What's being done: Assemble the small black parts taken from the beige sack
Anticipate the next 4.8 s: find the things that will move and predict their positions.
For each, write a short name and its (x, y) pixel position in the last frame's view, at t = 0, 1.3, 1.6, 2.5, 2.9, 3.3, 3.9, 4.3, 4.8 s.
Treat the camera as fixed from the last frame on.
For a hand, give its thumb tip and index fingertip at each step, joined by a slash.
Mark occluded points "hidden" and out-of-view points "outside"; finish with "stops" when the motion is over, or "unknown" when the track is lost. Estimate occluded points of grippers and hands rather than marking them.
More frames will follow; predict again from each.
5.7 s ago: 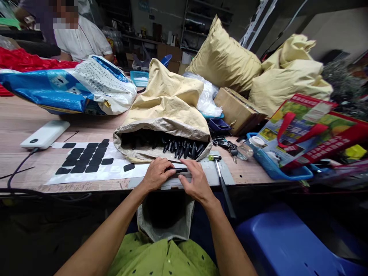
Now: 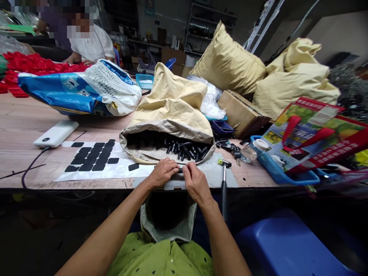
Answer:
small hammer with black grip: (224, 186) (224, 186) (224, 186) (224, 186) (224, 186) (224, 186) (225, 186) (213, 186) (190, 188)
small black plastic part: (179, 171) (177, 184) (174, 186) hidden hidden hidden hidden hidden hidden
small black plastic part: hidden (190, 153) (188, 154) (179, 166) (177, 165) (177, 166) (179, 172) stops
left hand: (179, 169)/(179, 173) (183, 186)/(177, 186) (181, 194)/(177, 190) (180, 170)/(182, 164) (179, 169)/(177, 163) (179, 170)/(178, 166) (179, 175)/(180, 171) stops
right hand: (185, 167)/(182, 169) (189, 157)/(191, 155) (187, 157)/(188, 155) (181, 166)/(178, 173) (188, 161)/(177, 169) (186, 162)/(180, 174) (224, 181)/(228, 175) (207, 185)/(211, 175) (189, 190)/(186, 175)

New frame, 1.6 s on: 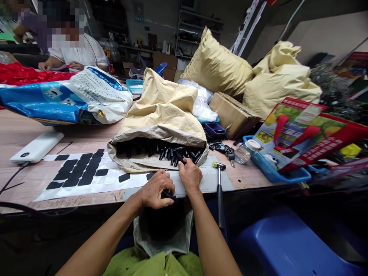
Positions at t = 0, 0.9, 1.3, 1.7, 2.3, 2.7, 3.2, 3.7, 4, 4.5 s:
small hammer with black grip: (220, 189) (220, 189) (220, 189) (220, 189) (221, 190) (207, 192) (183, 197) (208, 190) (226, 186) (214, 178)
small black plastic part: (181, 159) (171, 173) (170, 173) (169, 174) (173, 179) stops
left hand: (176, 204)/(171, 199) (172, 178)/(175, 171) (171, 177)/(170, 171) (172, 178)/(171, 174) (173, 182)/(174, 179) (174, 182)/(175, 178) (174, 181)/(174, 180) (174, 176)/(175, 178) (172, 172)/(170, 180) (172, 172)/(168, 182)
right hand: (181, 163)/(182, 161) (173, 174)/(171, 181) (180, 168)/(170, 177) (178, 170)/(173, 182) (219, 185)/(223, 178) (201, 192)/(205, 180) (183, 198)/(179, 183) (206, 188)/(207, 174) (226, 185)/(225, 173) (216, 168)/(217, 161)

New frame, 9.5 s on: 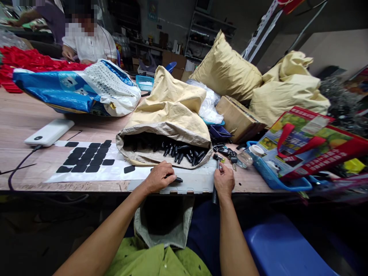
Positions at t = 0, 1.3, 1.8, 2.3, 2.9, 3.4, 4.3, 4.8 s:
small hammer with black grip: (216, 179) (217, 178) (216, 179) (216, 179) (217, 178) (217, 179) (190, 192) (193, 195)
left hand: (176, 175)/(172, 181) (173, 214)/(173, 209) (176, 203)/(177, 203) (176, 202)/(177, 203) (188, 150)/(185, 146) (175, 179)/(174, 175) stops
right hand: (219, 170)/(220, 163) (219, 170)/(220, 163) (219, 170)/(219, 163) (219, 170)/(220, 163) (219, 170)/(219, 163) (217, 169)/(220, 163) (193, 192)/(186, 177) (196, 192)/(188, 178)

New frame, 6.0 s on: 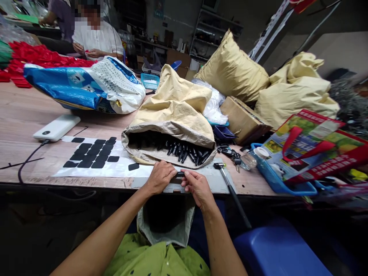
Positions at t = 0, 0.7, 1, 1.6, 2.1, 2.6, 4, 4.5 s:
left hand: (177, 171)/(174, 178) (178, 170)/(174, 178) (178, 171)/(176, 177) (178, 175)/(178, 172) (178, 174)/(178, 172) (178, 175)/(179, 173) (175, 176)/(178, 175) (177, 176)/(178, 176)
right hand: (184, 171)/(180, 171) (186, 171)/(183, 171) (184, 178)/(183, 169) (180, 179)/(181, 170) (179, 175)/(179, 170) (179, 177)/(179, 175) (179, 175)/(178, 180) (180, 174)/(178, 180)

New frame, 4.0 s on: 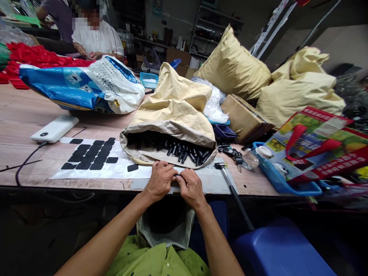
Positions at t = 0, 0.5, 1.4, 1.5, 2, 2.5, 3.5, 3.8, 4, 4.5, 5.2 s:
left hand: (175, 177)/(178, 176) (177, 177)/(178, 177) (173, 176)/(176, 177) (173, 176)/(175, 177) (171, 177)/(175, 179) (172, 177)/(177, 177) (194, 154)/(196, 153) (197, 154)/(201, 151) (198, 155)/(202, 155) (191, 172)/(191, 168) (185, 176)/(189, 172)
right hand: (179, 176)/(178, 181) (180, 175)/(178, 181) (178, 173)/(178, 180) (177, 173)/(178, 181) (179, 174)/(183, 184) (179, 174)/(182, 184) (171, 220)/(170, 211) (171, 222)/(171, 219) (171, 222)/(172, 220) (175, 216)/(171, 218) (191, 177)/(189, 174)

